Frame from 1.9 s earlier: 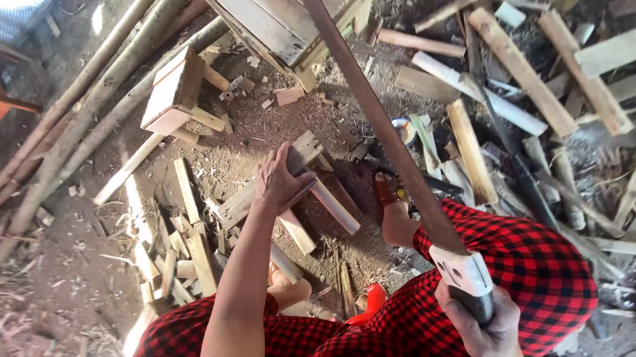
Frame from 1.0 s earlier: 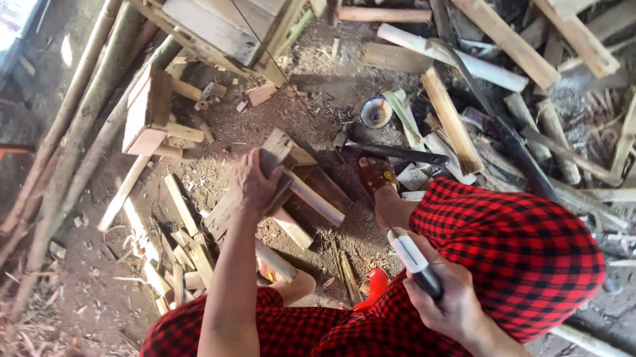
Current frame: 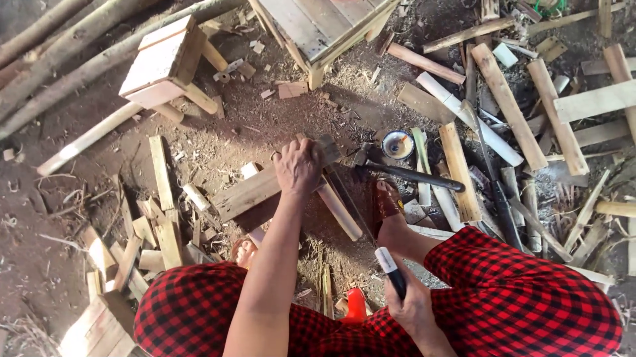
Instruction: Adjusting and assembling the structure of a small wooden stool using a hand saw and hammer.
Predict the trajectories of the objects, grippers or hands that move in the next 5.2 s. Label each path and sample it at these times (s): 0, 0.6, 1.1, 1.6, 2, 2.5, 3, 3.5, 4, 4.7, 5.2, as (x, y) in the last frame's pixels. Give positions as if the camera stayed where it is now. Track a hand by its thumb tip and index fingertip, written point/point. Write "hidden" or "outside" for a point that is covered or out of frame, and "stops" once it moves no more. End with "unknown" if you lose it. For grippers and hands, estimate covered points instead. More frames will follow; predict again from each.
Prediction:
hand saw with black and white handle: (360, 218) (363, 214) (364, 213) (364, 214) (364, 214) (366, 214) (370, 221) (368, 220) (351, 200) (363, 181) (373, 145)
short flat wooden plank: (275, 179) (275, 180) (274, 182) (274, 182) (274, 183) (272, 183) (271, 182) (273, 185) (277, 188) (281, 170) (220, 158)
left hand: (315, 143)/(311, 151) (313, 145)/(308, 152) (314, 144)/(309, 151) (314, 142)/(308, 151) (316, 142)/(310, 153) (314, 144)/(310, 149) (308, 155)/(310, 143) (316, 139)/(312, 152) (314, 143)/(314, 158) (334, 185)/(312, 144) (237, 173)/(235, 148)
right hand: (387, 281)/(392, 256) (391, 283)/(399, 259) (392, 277)/(396, 256) (388, 281)/(395, 259) (391, 283)/(401, 260) (394, 283)/(400, 259) (395, 288)/(399, 264) (391, 287)/(398, 262) (376, 263)/(376, 242) (395, 261)/(395, 256) (419, 277)/(420, 260)

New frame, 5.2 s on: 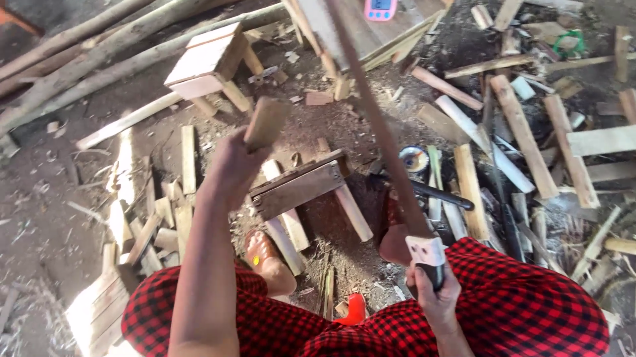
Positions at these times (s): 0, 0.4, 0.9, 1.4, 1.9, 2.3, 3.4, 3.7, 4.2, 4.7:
hand saw with black and white handle: (388, 149) (394, 151) (388, 152) (374, 159) (371, 161) (379, 154) (382, 146) (369, 153) outside (430, 241)
short flat wooden plank: (256, 139) (308, 176) (305, 178) (298, 182) (297, 179) (293, 180) (286, 181) (286, 181) (311, 176) (308, 169)
left hand: (270, 153)/(270, 133) (327, 182)/(330, 166) (323, 190)/(309, 157) (317, 192)/(304, 159) (318, 190)/(301, 155) (313, 192)/(298, 153) (309, 186)/(294, 159) (311, 185)/(289, 156) (335, 176)/(318, 150) (324, 175)/(312, 150)
right hand: (416, 272)/(418, 256) (414, 273)/(416, 259) (402, 267)/(402, 262) (400, 272)/(400, 260) (393, 273)/(394, 255) (396, 272)/(399, 256) (396, 281)/(397, 265) (386, 276)/(387, 267) outside (456, 320)/(466, 287)

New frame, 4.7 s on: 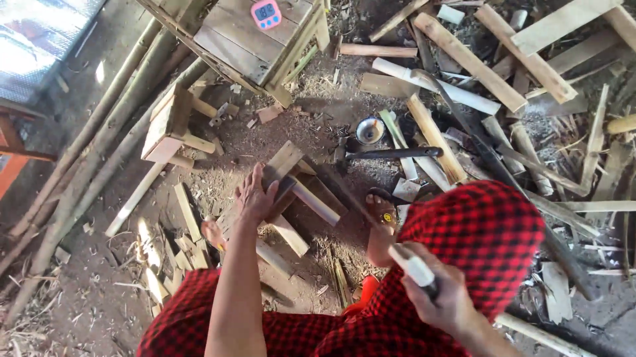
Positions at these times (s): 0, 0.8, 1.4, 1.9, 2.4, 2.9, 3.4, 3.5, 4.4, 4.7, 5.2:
hand saw with black and white handle: (363, 213) (420, 248) (323, 200) (334, 213) (348, 223) (354, 224) (356, 229) (358, 232) (326, 204) (349, 225) (329, 199)
short flat wooden plank: (260, 184) (262, 201) stops
left hand: (277, 183)/(258, 165) (287, 169)/(279, 172) (273, 169)/(265, 170) (285, 168)/(271, 174) (299, 180)/(271, 165) (300, 180)/(272, 170) (298, 175)/(270, 169) (297, 173)/(272, 171) (298, 177)/(272, 166) (302, 177)/(274, 167) (306, 183)/(277, 169)
right hand: (409, 280)/(407, 245) (421, 314)/(418, 295) (376, 256)/(373, 228) (377, 261)/(375, 239) (390, 270)/(389, 246) (392, 271)/(387, 247) (398, 278)/(393, 255) (398, 281)/(394, 255) (369, 257)/(363, 231) (387, 284)/(388, 254) (368, 249)/(364, 220)

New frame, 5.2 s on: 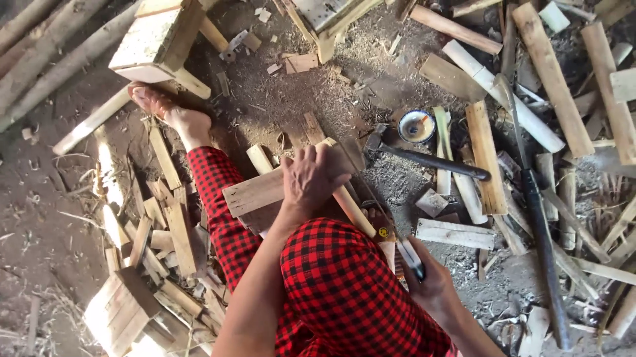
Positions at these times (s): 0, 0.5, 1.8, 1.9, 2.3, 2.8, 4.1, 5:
hand saw with black and white handle: (373, 198) (388, 216) (372, 183) (389, 225) (382, 210) (394, 229) (393, 204) (388, 194)
left hand: (354, 176)/(322, 148) (349, 166)/(319, 142) (351, 166)/(317, 143) (348, 163)/(315, 142) (342, 164)/(316, 141) (341, 167)/(316, 140) (352, 166)/(319, 142) (354, 162)/(321, 146)
right hand: (405, 269)/(410, 237) (416, 279)/(424, 256) (398, 250)/(402, 223) (417, 300)/(421, 268) (404, 278)/(410, 249) (416, 302)/(424, 272) (425, 276)/(430, 253) (421, 277)/(432, 242)

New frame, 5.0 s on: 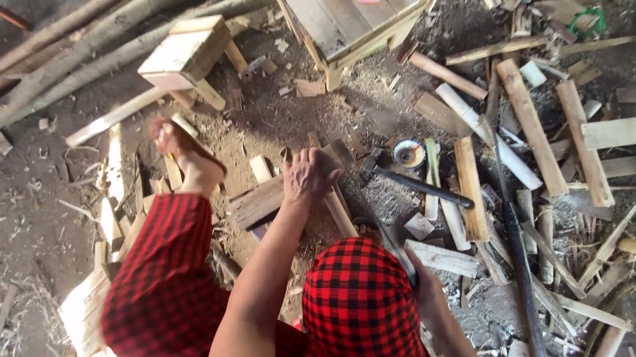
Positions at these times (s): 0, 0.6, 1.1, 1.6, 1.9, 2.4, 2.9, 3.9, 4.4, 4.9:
hand saw with black and white handle: (372, 203) (452, 185) (396, 165) (385, 217) (387, 219) (386, 207) (366, 183) (371, 187) (372, 195) (386, 228)
short flat wooden plank: (290, 184) (296, 184) (297, 177) (298, 181) (293, 181) (296, 181) stops
left hand: (343, 170)/(314, 155) (349, 164)/(321, 148) (347, 165)/(324, 147) (336, 154)/(325, 155) (333, 154)/(321, 157) (336, 155)/(323, 156) (356, 171)/(325, 152) (352, 164)/(320, 143) (354, 166)/(324, 145) (354, 169)/(325, 147)
right hand: (399, 283)/(409, 250) (536, 283)/(562, 290) (425, 289)/(447, 285) (408, 284)/(411, 260) (413, 289)/(423, 267) (420, 300)/(434, 276) (388, 252)/(396, 228) (398, 257)/(403, 234) (396, 265)/(400, 242) (408, 304)/(418, 277)

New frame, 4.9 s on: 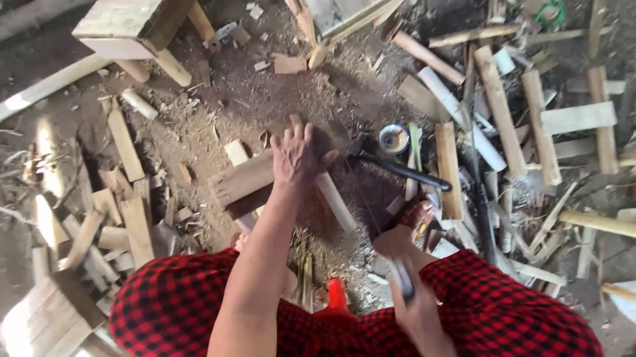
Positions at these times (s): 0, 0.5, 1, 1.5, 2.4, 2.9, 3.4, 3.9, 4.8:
hand saw with black and white handle: (370, 213) (377, 233) (374, 211) (363, 187) (579, 256) (526, 151) hidden hidden (277, 169)
short flat wooden plank: (278, 165) (278, 159) (282, 155) (266, 161) (285, 245) (179, 181) (178, 246) (104, 237) (128, 219)
unfinished small wooden stool: (287, 191) (287, 191) (287, 191) (287, 191) (287, 191) (181, 138) (195, 174) (194, 202) (197, 185)
left hand: (339, 152)/(306, 128) (338, 149)/(310, 125) (342, 149)/(311, 125) (332, 153)/(305, 124) (236, 201)/(265, 192) (121, 140)/(148, 133) (142, 224)/(142, 227) (40, 212)/(52, 206) (123, 188)/(115, 215)
right hand: (394, 287)/(403, 260) (392, 294)/(404, 271) (395, 283)/(406, 258) (393, 277)/(396, 263) (521, 309)/(499, 298) (472, 315)/(469, 300) unknown

